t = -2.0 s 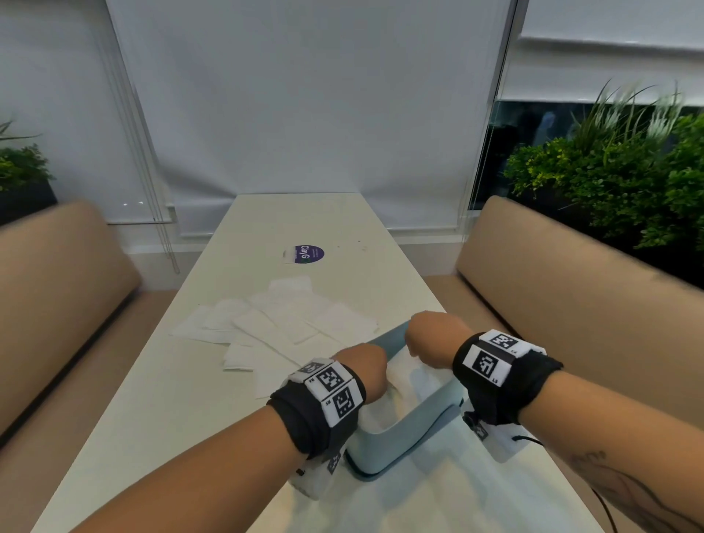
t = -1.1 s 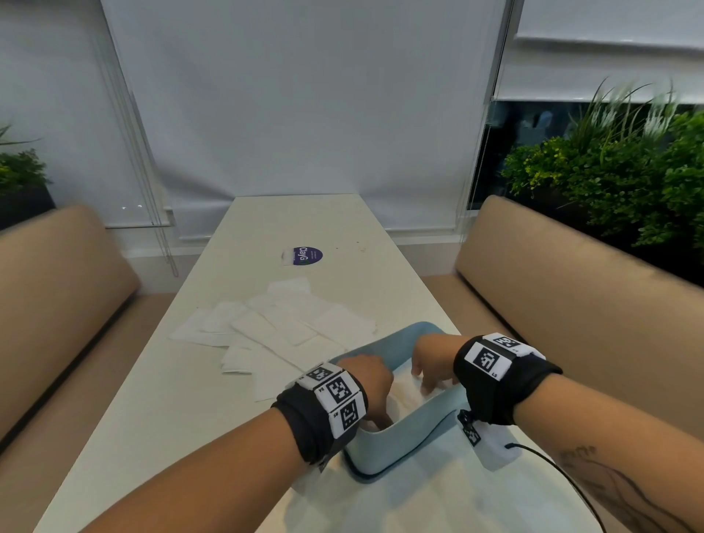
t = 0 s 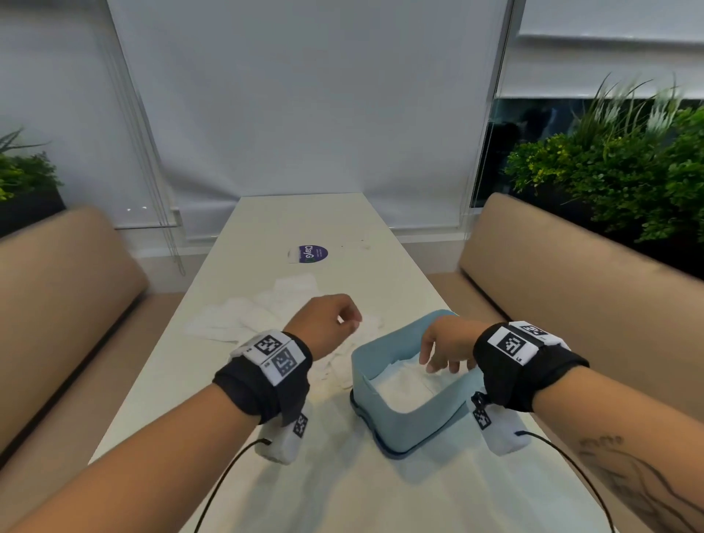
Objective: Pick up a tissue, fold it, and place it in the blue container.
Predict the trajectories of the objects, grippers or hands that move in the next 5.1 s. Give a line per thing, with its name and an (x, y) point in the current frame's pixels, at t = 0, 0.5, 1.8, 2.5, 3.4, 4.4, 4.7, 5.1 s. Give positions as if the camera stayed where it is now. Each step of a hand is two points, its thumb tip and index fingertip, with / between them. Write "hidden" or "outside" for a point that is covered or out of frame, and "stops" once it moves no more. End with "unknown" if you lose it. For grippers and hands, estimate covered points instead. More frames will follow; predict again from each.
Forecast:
blue plastic container: (416, 390) (416, 390) (416, 390) (416, 390) (419, 386) (434, 363) stops
left hand: (355, 317)/(358, 318) (242, 342)/(241, 345) (236, 383)/(238, 364) (233, 399)/(228, 389) (387, 366)/(376, 337) (318, 342)/(307, 338) (260, 364)/(251, 357) (246, 370)/(241, 367)
right hand: (429, 368)/(425, 364) (293, 326)/(303, 326) (262, 370)/(278, 354) (256, 389)/(280, 381) (432, 329)/(442, 314) (354, 309)/(368, 311) (286, 347)/(304, 344) (300, 358)/(316, 341)

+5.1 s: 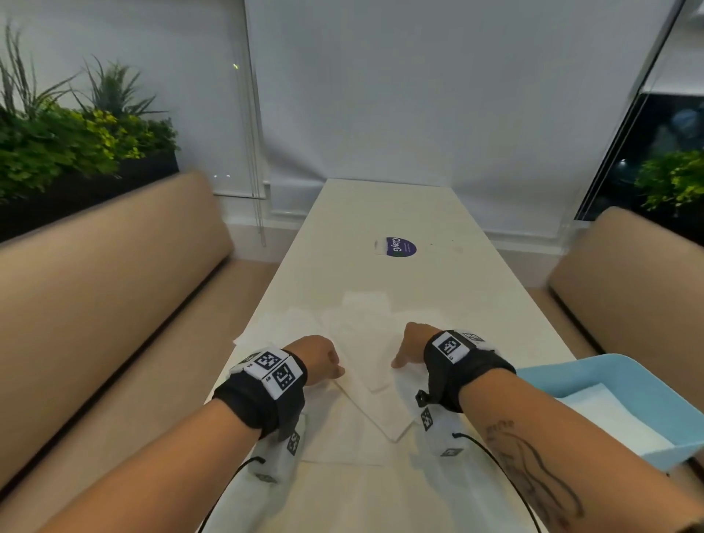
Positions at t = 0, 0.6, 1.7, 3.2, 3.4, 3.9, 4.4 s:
white tissue: (368, 352) (373, 349) (398, 330) (376, 342) (379, 335) (380, 339) (373, 339)
left hand: (343, 364)/(334, 357) (344, 369)/(333, 358) (363, 328)/(354, 350) (360, 323)/(378, 318) (358, 331)/(378, 325) (364, 336)/(381, 333) (364, 332)/(368, 329)
right hand: (393, 361)/(409, 345) (393, 370)/(420, 333) (416, 291)/(411, 300) (392, 308)/(401, 330) (398, 298)/(394, 308) (399, 299)/(411, 316) (396, 301)/(409, 316)

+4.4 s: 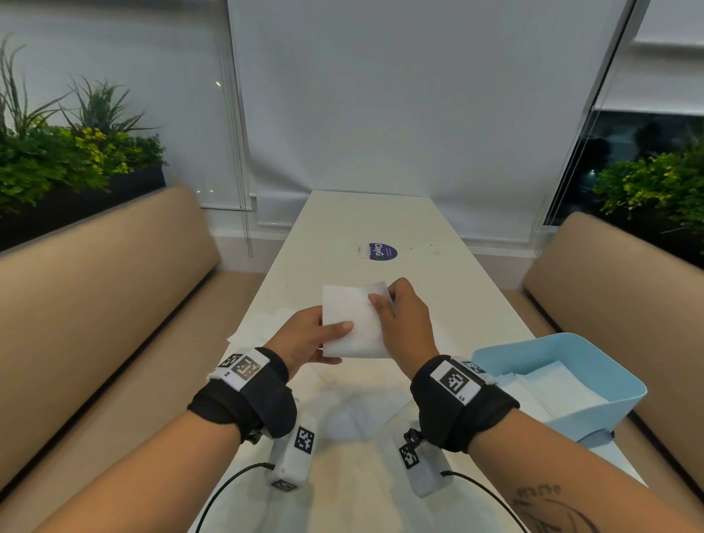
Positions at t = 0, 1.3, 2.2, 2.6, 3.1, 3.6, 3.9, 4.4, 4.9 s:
white tissue: (355, 321) (364, 301) (496, 293) (522, 369) (505, 393) (516, 394) (532, 393) (558, 390) (558, 390)
left hand: (349, 318)/(352, 316) (360, 330)/(344, 299) (474, 330)/(471, 305) (489, 369)/(482, 340) (487, 383)/(480, 354) (473, 362)/(465, 339) (387, 330)/(380, 320) (311, 366)/(306, 362) (324, 371)/(323, 359)
right hand: (376, 291)/(387, 303) (374, 338)/(373, 321) (528, 304)/(533, 313) (556, 367)/(558, 377) (526, 394)/(548, 395) (519, 380)/(542, 370) (445, 326)/(464, 326) (352, 369)/(371, 361) (349, 379)/(366, 375)

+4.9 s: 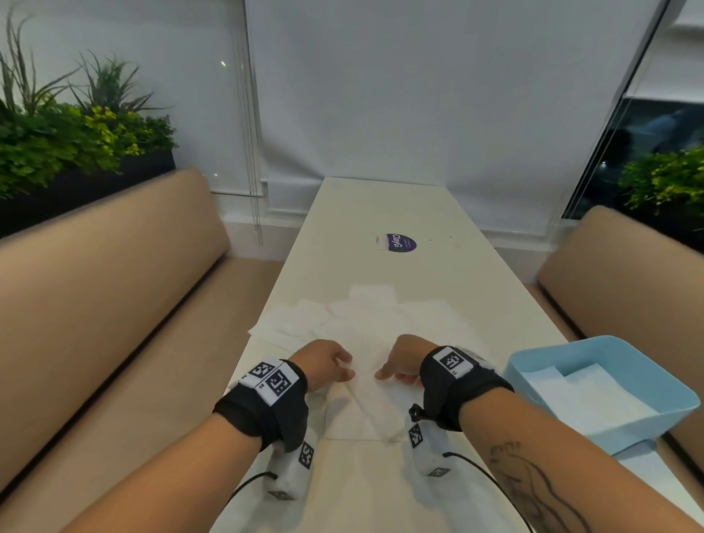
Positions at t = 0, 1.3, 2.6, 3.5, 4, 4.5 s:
white tissue: (368, 368) (369, 348) (386, 334) (375, 350) (377, 357) (384, 356)
left hand: (352, 369)/(348, 356) (339, 316)/(345, 285) (363, 320)/(359, 328) (358, 328)/(342, 302) (344, 336)/(360, 327) (367, 329)/(376, 314)
right hand: (377, 377)/(395, 373) (391, 347)/(392, 328) (392, 310)/(389, 310) (397, 325)/(385, 314) (416, 341)/(397, 336) (393, 327)/(390, 309)

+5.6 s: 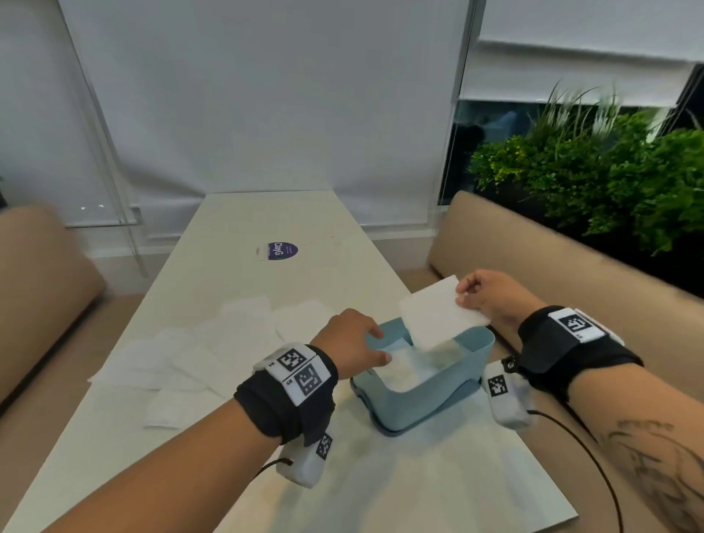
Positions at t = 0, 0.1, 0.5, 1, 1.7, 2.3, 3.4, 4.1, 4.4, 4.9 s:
white tissue: (440, 313) (435, 332) (409, 359) (413, 366) (412, 367) hidden (419, 360) stops
white tissue: hidden hidden hidden hidden hidden (255, 379) (230, 372) (227, 369) (234, 360) (238, 367)
left hand: (388, 354)/(381, 331) (384, 362)/(377, 338) (367, 365)/(359, 344) (372, 354)/(378, 331) (396, 375)/(367, 390) (230, 343)/(229, 350) (196, 363)/(204, 388) (196, 359)/(204, 339) (199, 348)/(208, 340) (201, 353)/(192, 367)
right hand: (456, 303)/(458, 295) (453, 318)/(450, 310) (444, 322)/(437, 325) (438, 344)/(438, 338) (422, 356)/(428, 350) (264, 332)/(276, 335) (242, 353)/(247, 362) (245, 335)/(258, 338) (248, 333)/(256, 317) (251, 329)/(266, 332)

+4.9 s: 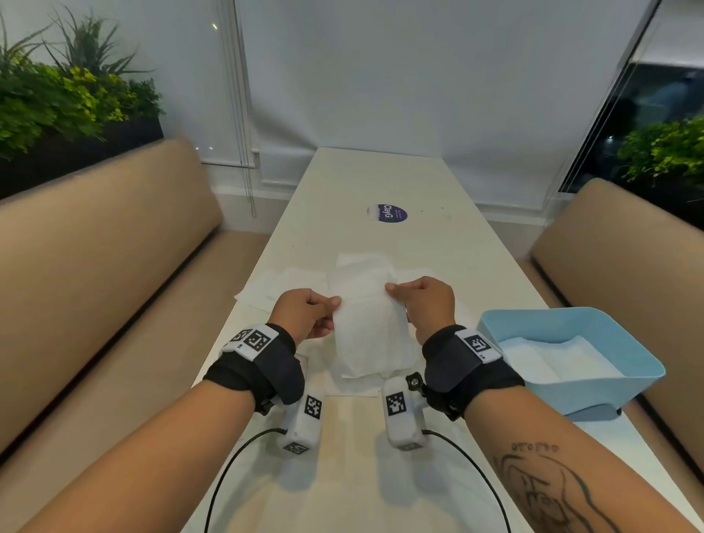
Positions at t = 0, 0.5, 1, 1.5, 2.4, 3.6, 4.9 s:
white tissue: (370, 319) (367, 336) (367, 347) (367, 345) (361, 324) (346, 330) (361, 322)
left hand: (338, 298)/(332, 308) (333, 323)/(329, 319) (337, 335)/(335, 328) (345, 335)/(338, 325) (346, 322)/(343, 324) (332, 294)/(335, 299) (350, 306)/(358, 281)
right hand: (385, 286)/(401, 292) (387, 303)/(400, 307) (383, 321)/(398, 322) (373, 327)/(374, 328) (379, 294)/(372, 286) (368, 318)/(358, 297) (385, 282)/(381, 290)

